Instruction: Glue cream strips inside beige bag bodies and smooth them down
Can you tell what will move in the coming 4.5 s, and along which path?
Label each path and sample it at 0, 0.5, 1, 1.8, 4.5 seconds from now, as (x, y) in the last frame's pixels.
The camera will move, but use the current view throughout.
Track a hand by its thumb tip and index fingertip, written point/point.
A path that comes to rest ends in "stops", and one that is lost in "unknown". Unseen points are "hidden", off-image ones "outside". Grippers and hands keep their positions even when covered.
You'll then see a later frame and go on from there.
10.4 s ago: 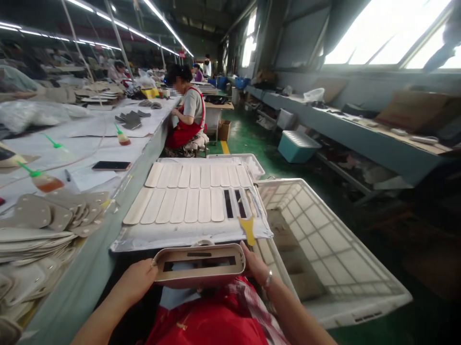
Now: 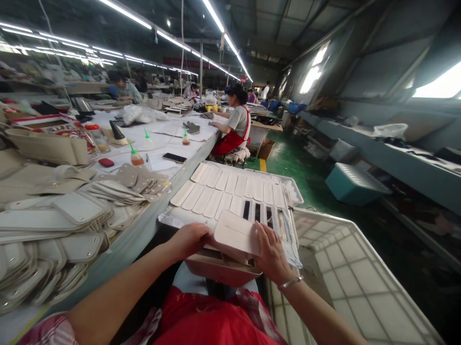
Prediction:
beige bag body: (222, 264) hidden hidden (217, 272) (210, 286)
cream strip with rounded ends: (236, 234) (231, 246) (222, 242) (211, 253) (229, 251)
right hand: (256, 249)/(257, 223) (254, 258)/(243, 230) (240, 263)/(235, 233) (228, 271)/(221, 244) unknown

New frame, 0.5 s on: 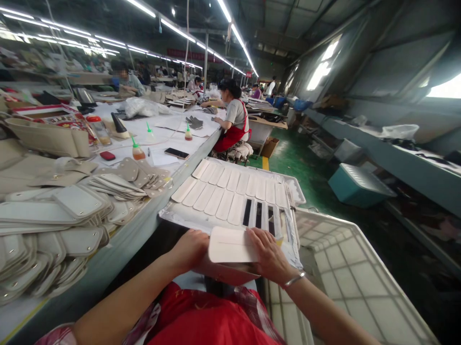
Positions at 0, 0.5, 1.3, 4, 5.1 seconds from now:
beige bag body: hidden hidden (216, 269) (209, 282) (206, 272)
cream strip with rounded ends: (232, 245) (223, 241) (211, 252) (230, 251) (221, 255)
right hand: (255, 259)/(246, 230) (241, 264)/(237, 233) (228, 271)/(221, 243) unknown

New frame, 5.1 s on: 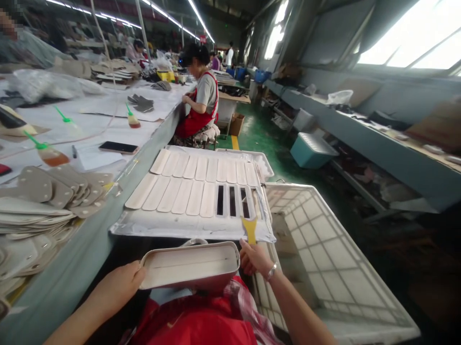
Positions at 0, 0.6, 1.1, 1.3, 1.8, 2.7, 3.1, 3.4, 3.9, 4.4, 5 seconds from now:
left hand: (144, 267)/(140, 281) (145, 262)/(141, 277) (144, 261)/(135, 280) (144, 260)/(135, 279) (147, 258)/(136, 274) (145, 262)/(137, 277) (145, 261)/(136, 279) (148, 261)/(136, 276) (148, 259)/(141, 275) (174, 265)/(166, 274) (219, 293)/(225, 269)
right hand: (235, 244)/(235, 262) (236, 255)/(237, 270) (241, 263)/(236, 266) (239, 264)/(236, 268) unknown

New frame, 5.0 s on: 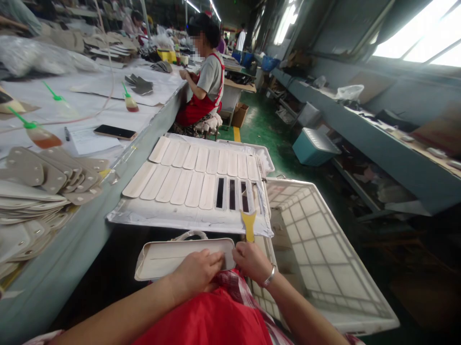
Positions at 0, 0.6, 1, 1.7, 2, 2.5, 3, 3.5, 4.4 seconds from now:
beige bag body: (186, 260) (185, 259) (191, 258) (191, 257) (195, 261) (197, 264) (193, 261) (193, 258) (184, 257)
cream strip with rounded ends: (186, 259) (185, 258) (191, 256) (191, 257) (195, 261) (197, 265) (193, 263) (193, 260) (184, 258)
left hand: (216, 286)/(223, 263) (221, 289)/(226, 262) (131, 253)/(125, 263) (186, 245)/(192, 234) (207, 244)/(213, 245) (205, 249)/(212, 253) (201, 253)/(212, 249) (192, 251)/(204, 244) (154, 252)/(172, 242)
right hand: (232, 252)/(240, 260) (229, 255)/(236, 256) (228, 251)/(234, 256) (230, 243)/(230, 237) (226, 240)/(222, 243) (226, 245)/(224, 249) (221, 242)/(225, 246) (210, 244)/(213, 241) (174, 245)/(179, 242)

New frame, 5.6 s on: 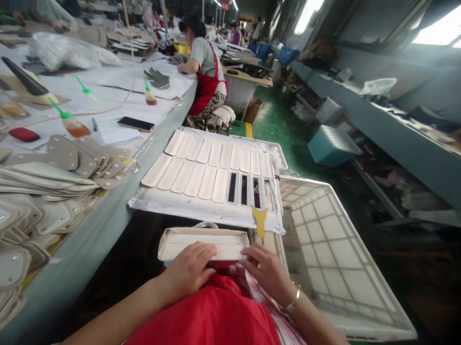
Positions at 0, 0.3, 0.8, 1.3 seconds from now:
left hand: (209, 266)/(216, 252) (224, 260)/(224, 263) (225, 256)/(223, 260) (224, 252)/(222, 255)
right hand: (242, 254)/(239, 253) (241, 264)/(238, 269) (241, 259)/(240, 265) (238, 255)/(243, 272)

